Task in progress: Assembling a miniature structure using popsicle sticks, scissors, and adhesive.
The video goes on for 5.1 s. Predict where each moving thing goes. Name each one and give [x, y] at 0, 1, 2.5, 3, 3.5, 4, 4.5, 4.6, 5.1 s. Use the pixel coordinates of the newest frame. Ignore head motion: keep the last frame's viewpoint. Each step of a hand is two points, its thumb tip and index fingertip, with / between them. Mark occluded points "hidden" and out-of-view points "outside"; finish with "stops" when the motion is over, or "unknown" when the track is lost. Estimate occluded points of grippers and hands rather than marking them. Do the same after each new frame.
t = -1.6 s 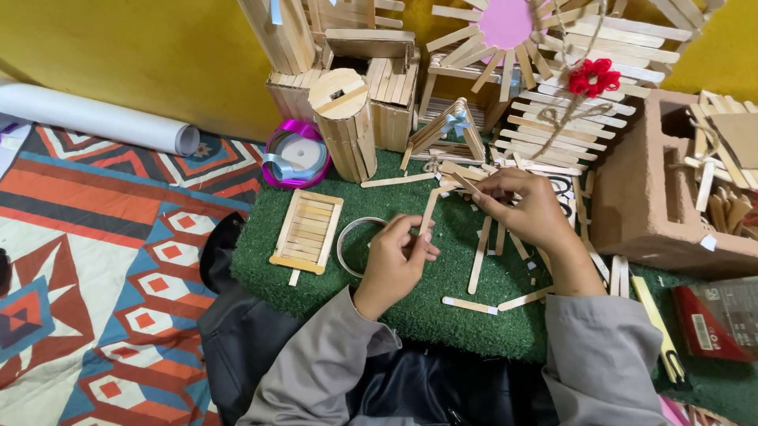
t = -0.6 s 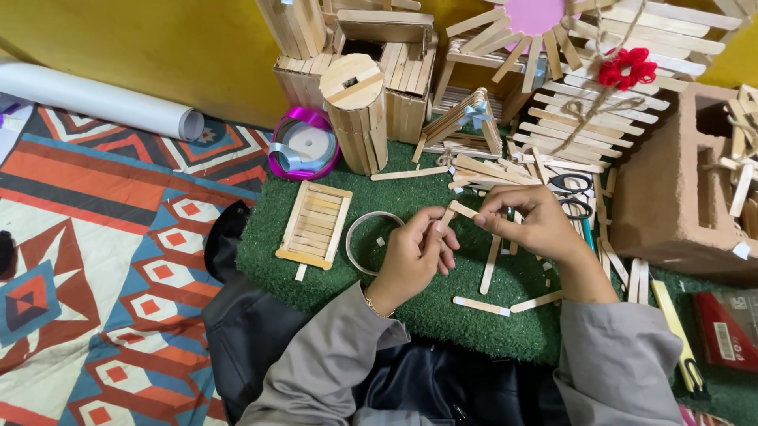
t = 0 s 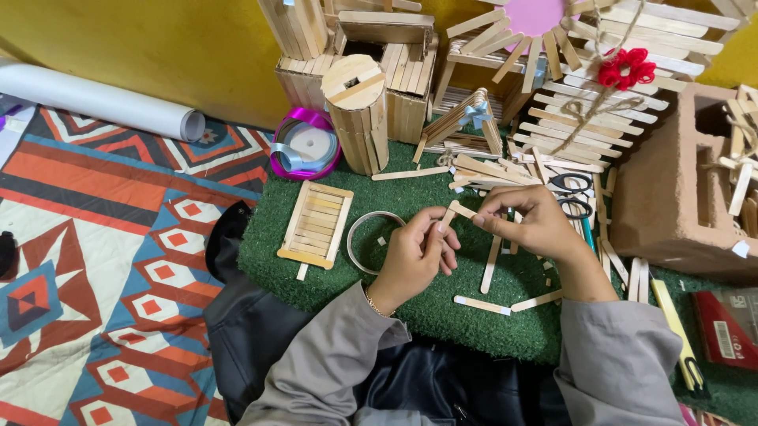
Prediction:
long wooden popsicle stick: [442, 227] [442, 228] [427, 259] [432, 254] [417, 248] [446, 206] [434, 211] [429, 218] [465, 255]
short wooden popsicle stick: [470, 213] [470, 213] [459, 219] [415, 216] [388, 219] [436, 223] [436, 237] [438, 233] [444, 212]
long wooden popsicle stick: [490, 260] [490, 260] [490, 260] [500, 254] [482, 246] [492, 206] [480, 236] [483, 233] [508, 215]
left hand: [440, 223]/[453, 215] [439, 225]/[455, 216] [426, 212]/[436, 221] [418, 207]/[436, 210] [415, 209]/[427, 198] [422, 218]/[425, 204] [453, 239]/[443, 245] [460, 234]/[455, 237] [463, 237]/[459, 218]
right hand: [481, 223]/[481, 226] [484, 222]/[481, 226] [512, 192]/[513, 214] [494, 244]/[502, 244] [473, 230]/[465, 202] [494, 200]/[474, 187] [458, 269]/[446, 232] [457, 258]/[449, 227] [474, 221]/[475, 218]

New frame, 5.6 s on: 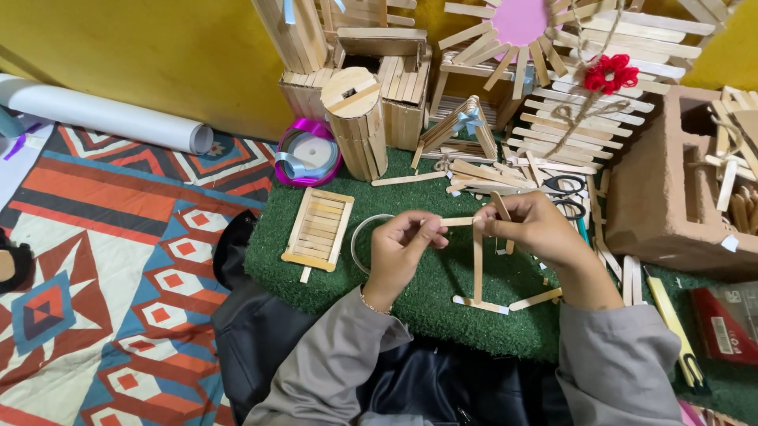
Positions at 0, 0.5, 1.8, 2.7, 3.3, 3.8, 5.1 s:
long wooden popsicle stick: [478, 260] [460, 198] [458, 189] stops
short wooden popsicle stick: [454, 221] [428, 202] [421, 217] [429, 218] stops
long wooden popsicle stick: [503, 213] [473, 232] [461, 232] [451, 233] hidden hidden hidden
left hand: [434, 221]/[439, 219] [424, 212]/[421, 202] [417, 206]/[419, 200] [429, 215]/[425, 204] stops
right hand: [477, 228]/[476, 226] [474, 245]/[454, 230] [462, 234]/[458, 228] [452, 235]/[453, 229] [450, 235]/[451, 231] [449, 235]/[451, 230] [448, 232]/[450, 224]

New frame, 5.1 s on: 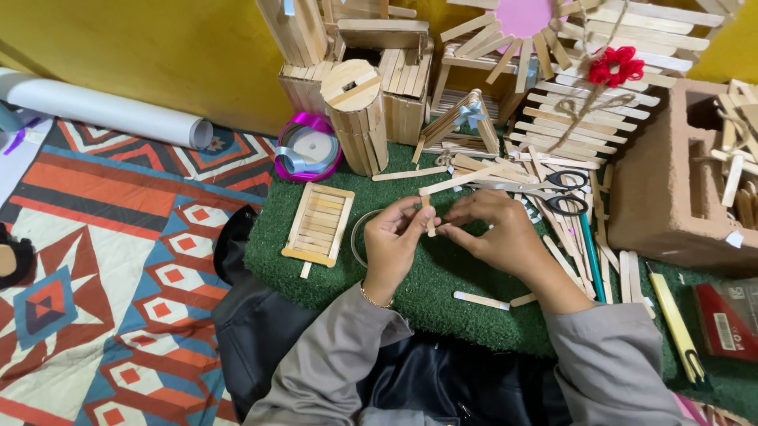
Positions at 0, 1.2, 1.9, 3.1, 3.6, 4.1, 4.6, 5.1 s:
long wooden popsicle stick: [461, 180] [474, 228] [479, 245] [488, 232] [485, 244] [484, 248] [487, 248] [482, 239]
short wooden popsicle stick: [428, 213] [446, 197] [453, 207] [466, 184] [458, 203] [460, 208] [460, 208] [464, 199]
long wooden popsicle stick: hidden [428, 237] [434, 243] [446, 202] [440, 245] [442, 248] [440, 247] [441, 234]
left hand: [431, 210]/[426, 198] [419, 207]/[423, 202] [428, 212]/[430, 206] [423, 207]/[417, 187] [428, 205]/[433, 195] [444, 222]/[437, 207] [448, 219]/[441, 211] [450, 210]/[444, 197]
right hand: [447, 226]/[449, 219] [477, 223]/[475, 207] [475, 205]/[475, 201] [502, 196]/[500, 187] [490, 206]/[485, 203] [482, 224]/[479, 202] [484, 222]/[480, 210] [502, 200]/[508, 184]

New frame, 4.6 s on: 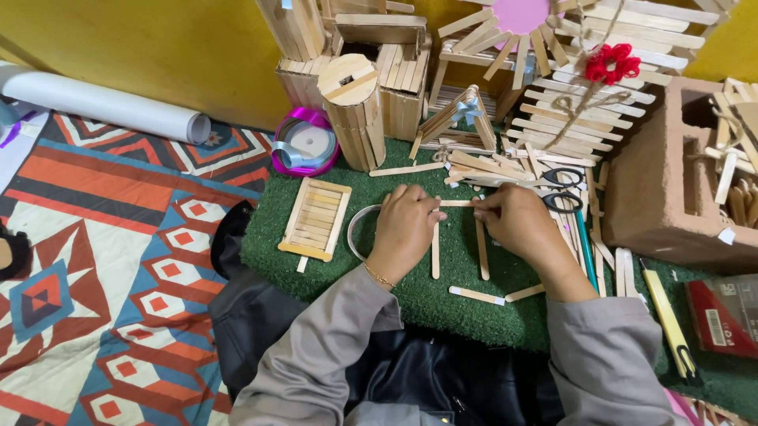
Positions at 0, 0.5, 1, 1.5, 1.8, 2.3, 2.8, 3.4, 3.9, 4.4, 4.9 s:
short popsicle stick with white taped ends: [476, 295] [476, 295] [476, 295] [476, 295] [476, 295] [476, 295] [476, 295] [473, 296] [463, 259] [455, 253] [455, 255]
left hand: [443, 213]/[436, 206] [446, 205]/[440, 192] [443, 206]/[440, 193] [428, 183]/[428, 177] [467, 265]/[467, 263] [544, 315]/[563, 293] [585, 309]/[611, 294] [460, 297]/[449, 281] [444, 254]/[448, 252] [439, 246]/[444, 248] [439, 247]/[444, 249]
right hand: [480, 217]/[476, 206] [497, 195]/[503, 180] [479, 217]/[478, 200] [520, 271]/[513, 253] [507, 279]/[497, 261] [479, 273]/[474, 262] [400, 370]/[382, 352] [502, 309]/[503, 298] [491, 265]/[489, 257] [475, 256]/[477, 251] [473, 259]/[477, 255]

